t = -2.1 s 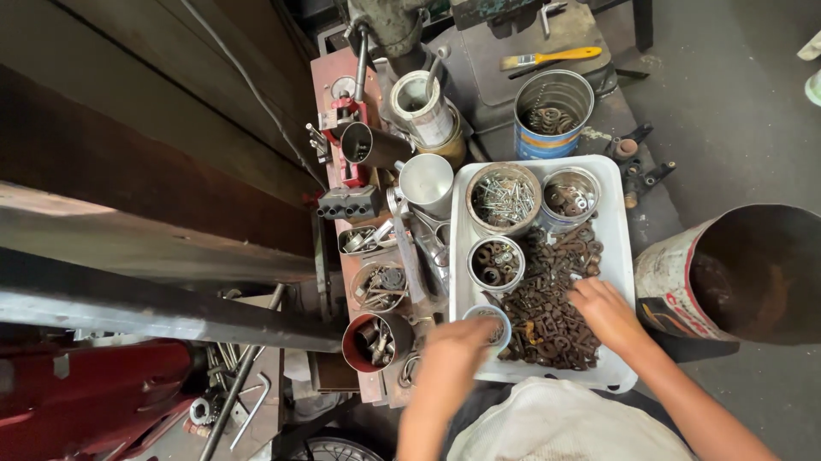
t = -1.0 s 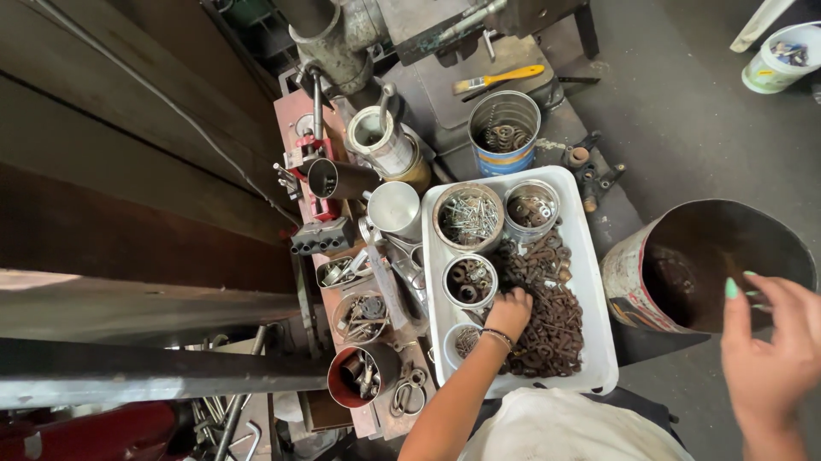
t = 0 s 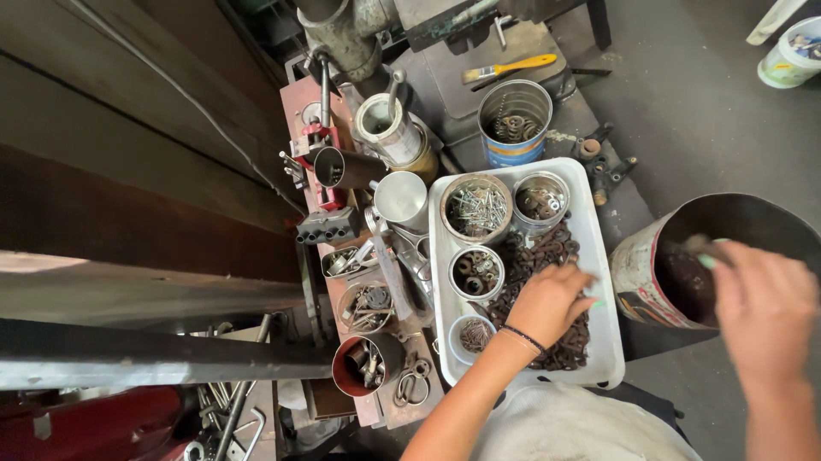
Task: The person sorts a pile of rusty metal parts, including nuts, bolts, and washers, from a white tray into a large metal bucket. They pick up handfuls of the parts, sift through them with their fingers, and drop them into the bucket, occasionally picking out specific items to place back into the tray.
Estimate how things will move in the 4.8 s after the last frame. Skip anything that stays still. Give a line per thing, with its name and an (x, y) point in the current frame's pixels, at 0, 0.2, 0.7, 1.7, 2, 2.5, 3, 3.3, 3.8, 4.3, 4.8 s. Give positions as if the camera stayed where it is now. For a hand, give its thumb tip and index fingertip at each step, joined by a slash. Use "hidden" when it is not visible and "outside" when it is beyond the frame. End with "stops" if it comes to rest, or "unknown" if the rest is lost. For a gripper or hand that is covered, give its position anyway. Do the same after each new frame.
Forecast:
left hand: (593, 300)/(594, 283) (569, 342)/(576, 324) (588, 325)/(581, 302) (507, 330)/(507, 314) (528, 335)/(531, 319) (547, 299)/(537, 291) (537, 295)/(543, 291) (537, 301)/(536, 289) (559, 309)/(539, 303) (499, 278)/(507, 276) (485, 272)/(494, 264)
right hand: (719, 262)/(723, 247) (747, 261)/(764, 241) (768, 279)/(771, 277) (571, 290)/(571, 289) (587, 316)/(590, 288) (774, 293)/(802, 273) (593, 315)/(587, 300) (546, 323)/(553, 282) (543, 324)/(549, 294) (550, 315)/(545, 299) (550, 311)/(547, 299)

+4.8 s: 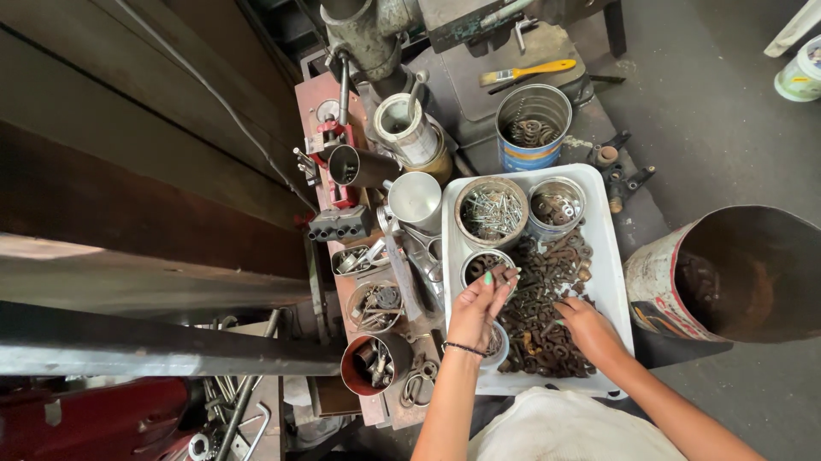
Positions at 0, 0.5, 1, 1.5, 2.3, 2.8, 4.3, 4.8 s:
small thin metal piece: (502, 274) (514, 288) (500, 289) (418, 366) (419, 362) (428, 350) stops
left hand: (494, 276)/(503, 268) (509, 292)/(522, 272) (494, 289)/(505, 283) (427, 381)/(420, 365) (418, 386)/(418, 369) (434, 363)/(430, 347) stops
right hand: (557, 318)/(554, 305) (556, 318)/(554, 304) (558, 319)/(555, 304) (567, 312)/(563, 297) (578, 310)/(552, 297) (573, 236)/(573, 226) (584, 285)/(564, 276) (556, 354)/(558, 289)

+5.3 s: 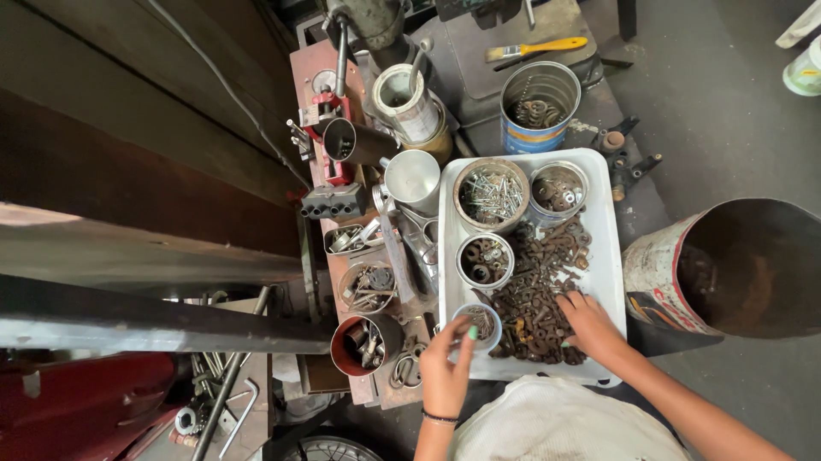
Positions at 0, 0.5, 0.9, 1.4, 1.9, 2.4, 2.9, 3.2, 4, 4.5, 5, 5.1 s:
handful of rusty nuts and bolts: hidden hidden hidden hidden hidden (561, 290) (544, 300) (544, 292) (538, 297) stops
left hand: (474, 335)/(471, 318) (503, 296)/(552, 303) (491, 296)/(538, 300) (501, 288)/(546, 290) (526, 292)/(562, 301) (546, 260)/(573, 268) (528, 271)/(546, 268) (525, 270)/(553, 267) (522, 273)/(544, 264) stops
right hand: (567, 341)/(558, 296) (568, 334)/(559, 309) (571, 338)/(553, 290) (565, 312)/(554, 291) (573, 293)/(562, 278) (553, 305)/(551, 275) (544, 315)/(540, 291) (572, 303)/(572, 276) (599, 317)/(599, 314) (596, 342)/(596, 348) (596, 352)/(603, 348) (585, 331)/(585, 313)

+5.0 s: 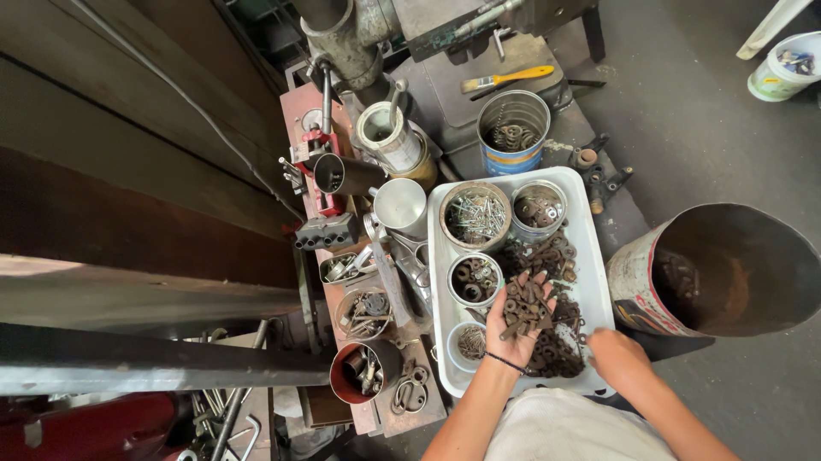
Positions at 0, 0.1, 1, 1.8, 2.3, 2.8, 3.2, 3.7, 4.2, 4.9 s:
handful of rusty nuts and bolts: (526, 306) (527, 308) (529, 308) (535, 308) (541, 313) (541, 314) (545, 324) (546, 319) stops
left hand: (506, 286)/(525, 275) (508, 286)/(528, 274) (512, 288)/(532, 279) (519, 288)/(540, 280) (529, 290)/(550, 282) (528, 287)/(551, 279) (532, 291)/(554, 293) stops
right hand: (594, 360)/(600, 355) (579, 340)/(579, 322) (591, 327)/(582, 317) (561, 331)/(557, 312) (564, 305)/(566, 295) (689, 282)/(708, 264) (557, 301)/(535, 284) (678, 275)/(689, 252) (563, 300)/(563, 290) (617, 302)/(613, 287)

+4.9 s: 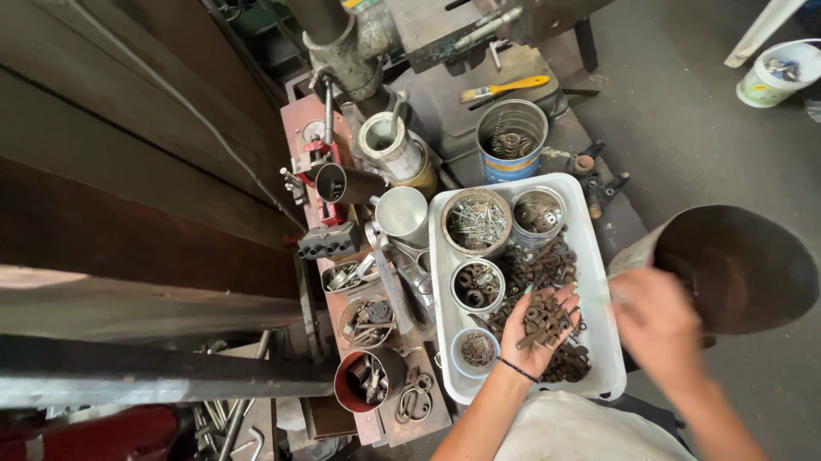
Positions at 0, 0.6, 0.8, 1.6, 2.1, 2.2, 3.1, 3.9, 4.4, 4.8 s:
right hand: (617, 302)/(612, 288) (558, 316)/(558, 295) (572, 303)/(567, 286) (670, 281)/(678, 274) (577, 334)/(570, 308) (568, 344)/(559, 310) (612, 317)/(605, 283) (553, 313)/(558, 300) (562, 313)/(562, 305) (580, 296)/(565, 293)

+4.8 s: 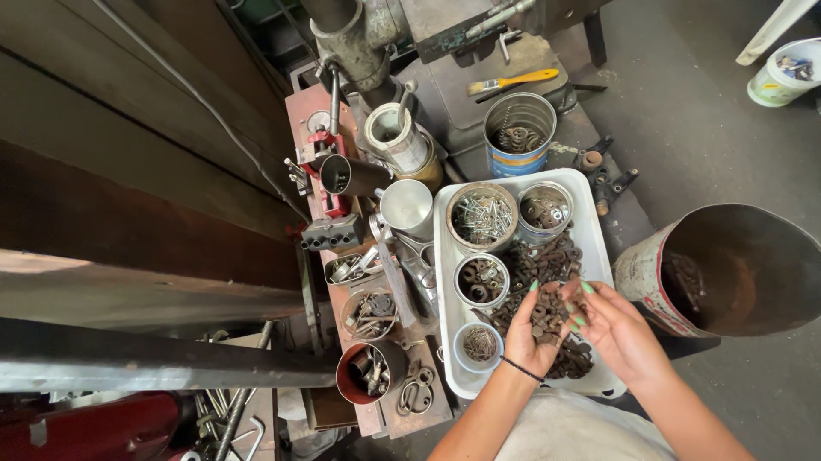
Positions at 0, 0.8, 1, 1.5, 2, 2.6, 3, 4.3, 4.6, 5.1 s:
handful of rusty nuts and bolts: (549, 315) (541, 310) (539, 310) (553, 321) (558, 326) (556, 322) (555, 324) (554, 323) (569, 329) (569, 330)
left hand: (536, 287)/(553, 288) (526, 284)/(548, 281) (525, 281)/(546, 275) (542, 283)/(562, 282) (547, 287)/(560, 295) (544, 286)/(565, 285) (544, 286)/(564, 287) (545, 290)/(564, 286) (558, 293)/(603, 309) (550, 288)/(607, 306)
right hand: (586, 293)/(571, 290) (487, 198)/(490, 194) (494, 180)/(490, 190) (564, 302)/(548, 287) (572, 310)/(567, 296) (570, 312)/(567, 293) (569, 313)/(568, 301) (516, 282)/(495, 269) (564, 298)/(561, 309) (573, 296)/(568, 297)

